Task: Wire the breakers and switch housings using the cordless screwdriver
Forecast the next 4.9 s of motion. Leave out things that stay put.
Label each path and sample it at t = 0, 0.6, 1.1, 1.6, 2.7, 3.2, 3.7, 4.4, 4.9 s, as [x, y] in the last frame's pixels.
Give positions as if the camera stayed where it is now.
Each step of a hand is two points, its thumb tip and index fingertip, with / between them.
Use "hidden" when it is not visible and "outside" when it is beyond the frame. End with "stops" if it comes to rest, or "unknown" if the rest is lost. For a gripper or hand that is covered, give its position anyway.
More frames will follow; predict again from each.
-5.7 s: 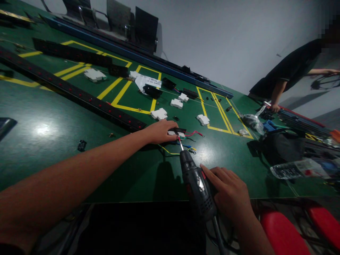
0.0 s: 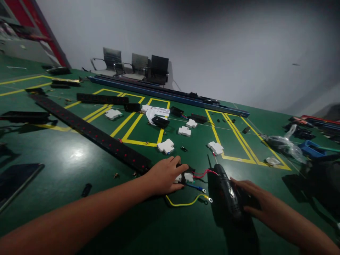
wired breaker in black housing: [184, 176] [185, 177] hidden hidden [187, 186] [190, 179] [188, 177] hidden hidden
left hand: [182, 185]/[188, 168] [179, 180]/[185, 169] [180, 187]/[187, 176] unknown
right hand: [245, 204]/[230, 181] [186, 166]/[181, 161] [134, 170]/[137, 153] [134, 167]/[139, 151] [168, 156]/[163, 141] [161, 125]/[162, 117] [154, 118]/[153, 116] [150, 111]/[149, 108] [143, 115]/[144, 113]

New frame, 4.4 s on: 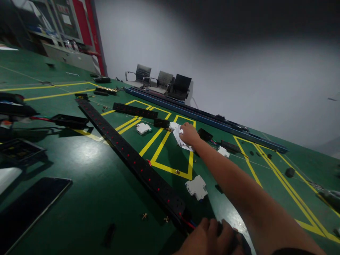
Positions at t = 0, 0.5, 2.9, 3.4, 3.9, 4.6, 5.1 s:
long black socket strip with red dots: [118, 144] [118, 144] [135, 143] [127, 140] [116, 151] [130, 150] [130, 150]
right hand: [181, 132]/[180, 129] [172, 135]/[172, 133] [131, 135]/[132, 131] [127, 137]/[128, 130] [111, 154]/[119, 143] [231, 174]/[227, 169] [210, 154]/[214, 147]

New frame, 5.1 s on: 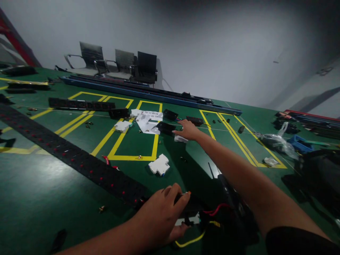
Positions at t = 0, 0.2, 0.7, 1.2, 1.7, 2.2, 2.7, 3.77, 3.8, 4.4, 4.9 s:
wired breaker in black housing: [190, 215] [190, 213] [190, 213] [192, 216] [191, 213] [189, 213] [188, 213] outside outside hidden hidden
black switch housing: [167, 128] [165, 126] [162, 133] [164, 138] stops
small black switch with metal terminals: [183, 159] [183, 159] [183, 159] [183, 159] [183, 159] [183, 159] [185, 157] [201, 233] [202, 237] [196, 246] [198, 233]
left hand: [182, 225]/[190, 193] [184, 226]/[190, 194] [185, 224]/[189, 192] [185, 223]/[189, 193] [183, 221]/[191, 195] [180, 219]/[190, 194] [179, 221]/[190, 194] outside/[212, 253] outside outside/[201, 252] [209, 254]/[204, 233]
right hand: [173, 131]/[177, 124] [167, 132]/[168, 123] [169, 140]/[163, 134] [169, 167]/[159, 154] [221, 149]/[220, 141] [228, 160]/[224, 154] [184, 162]/[184, 156] outside outside outside outside

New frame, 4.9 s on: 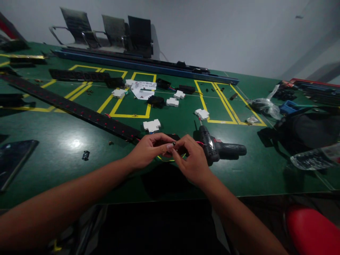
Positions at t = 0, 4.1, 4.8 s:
small black switch with metal terminals: [173, 146] [150, 125] [152, 123]
left hand: [174, 146]/[175, 143] [150, 124]/[151, 120] [152, 124]/[150, 121]

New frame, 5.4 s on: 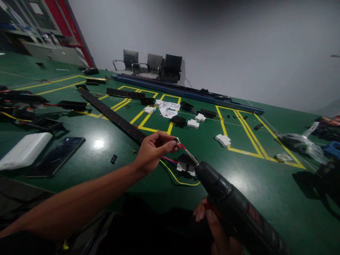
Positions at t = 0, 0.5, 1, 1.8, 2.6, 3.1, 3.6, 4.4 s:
cordless screwdriver: [240, 211] [239, 209] [237, 208] hidden hidden [246, 186] [245, 191] [245, 191]
small black switch with metal terminals: [176, 142] [174, 141] [175, 141] [175, 141] [176, 142] [179, 145] [183, 153] [182, 153]
left hand: [177, 143]/[173, 140] [175, 140]/[172, 138] [174, 141]/[172, 138] [174, 143]/[171, 138] [175, 141]/[174, 133] [178, 145]/[179, 139] [181, 153]/[181, 145] [183, 155]/[183, 149]

